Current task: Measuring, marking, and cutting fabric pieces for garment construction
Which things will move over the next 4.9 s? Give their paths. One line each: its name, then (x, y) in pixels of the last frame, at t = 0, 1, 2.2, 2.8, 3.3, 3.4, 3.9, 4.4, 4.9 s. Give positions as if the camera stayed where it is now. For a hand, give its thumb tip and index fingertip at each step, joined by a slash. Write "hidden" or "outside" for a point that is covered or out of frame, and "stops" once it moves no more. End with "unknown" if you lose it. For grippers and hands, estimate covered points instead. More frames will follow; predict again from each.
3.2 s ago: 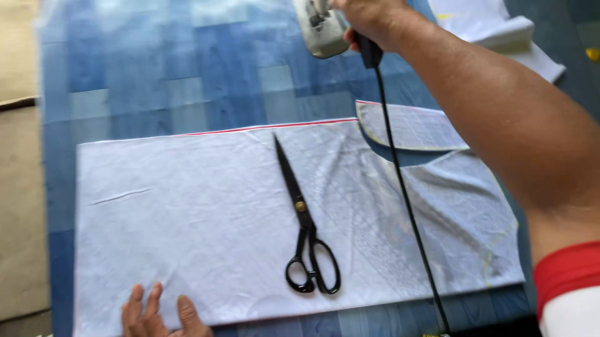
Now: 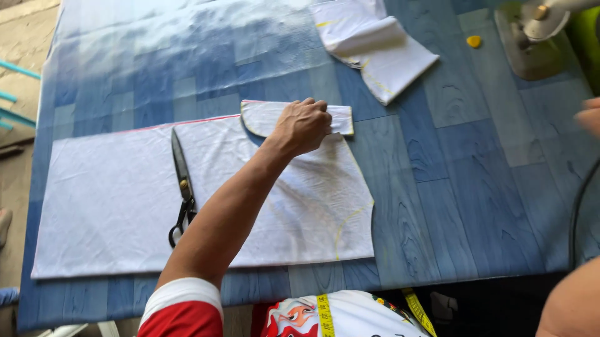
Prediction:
curved white fabric offcut: (281, 119) (274, 103) (216, 71) (216, 71) (216, 71) (216, 71) (216, 71) (216, 71) hidden
large white fabric scrap: (370, 47) (361, 35) (493, 195) outside (420, 308) (438, 317) hidden hidden hidden
left hand: (329, 128)/(320, 129) (248, 48)/(255, 49) (360, 174)/(382, 148) (391, 328)/(405, 329) (399, 270)/(399, 265) (373, 270)/(370, 265) (311, 295)/(311, 295) (298, 325)/(325, 333) outside
right hand: (546, 123)/(568, 71) (365, 74)/(373, 45) (507, 220)/(527, 195) (382, 330)/(403, 319) (419, 310)/(420, 312) (448, 318)/(448, 317) (380, 291)/(387, 283) outside outside

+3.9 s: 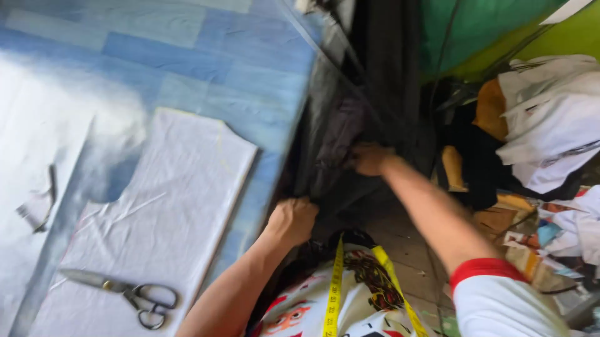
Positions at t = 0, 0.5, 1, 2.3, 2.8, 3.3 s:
left hand: (305, 226)/(305, 226) (313, 248)/(332, 227) outside outside outside outside
right hand: (343, 169)/(344, 160) (403, 296)/(404, 282) outside outside outside unknown

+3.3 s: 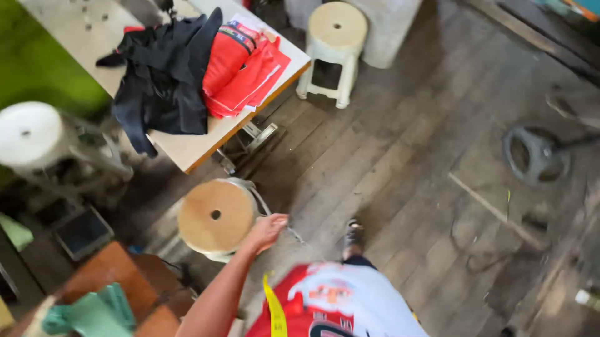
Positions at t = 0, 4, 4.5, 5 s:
left hand: (285, 226)/(288, 225) (361, 285)/(355, 288) unknown

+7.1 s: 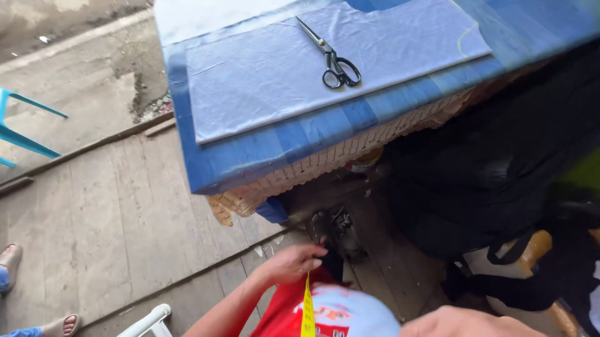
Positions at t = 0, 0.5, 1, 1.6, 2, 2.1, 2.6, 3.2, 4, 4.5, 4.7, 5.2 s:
left hand: (319, 262)/(326, 255) (325, 98)/(336, 91) (369, 35)/(375, 33) (429, 9)/(428, 9) outside outside (431, 0)/(435, 6) (436, 4)/(441, 1) outside outside outside outside

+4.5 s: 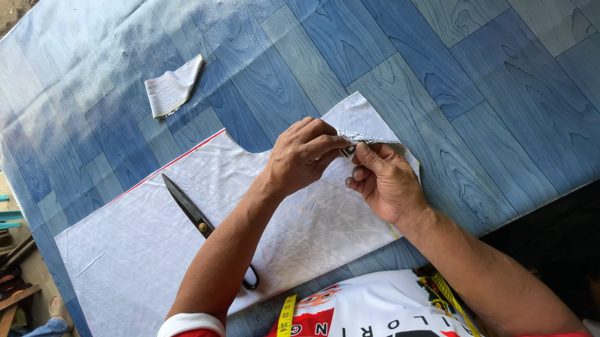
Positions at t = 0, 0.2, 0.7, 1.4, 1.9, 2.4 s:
white folded shirt panel: (236, 227) (236, 227) (237, 227) (238, 227) (241, 226) (251, 224)
left hand: (347, 145)/(347, 145) (343, 142)/(349, 131) (343, 137)/(344, 134) (347, 136)/(346, 134) (349, 155)/(352, 150) (315, 141)/(326, 141)
right hand: (360, 144)/(361, 152) (359, 148)/(359, 156) (356, 152)/(358, 154) (360, 151)/(361, 152) (372, 150)/(352, 157) (363, 253)/(356, 249)

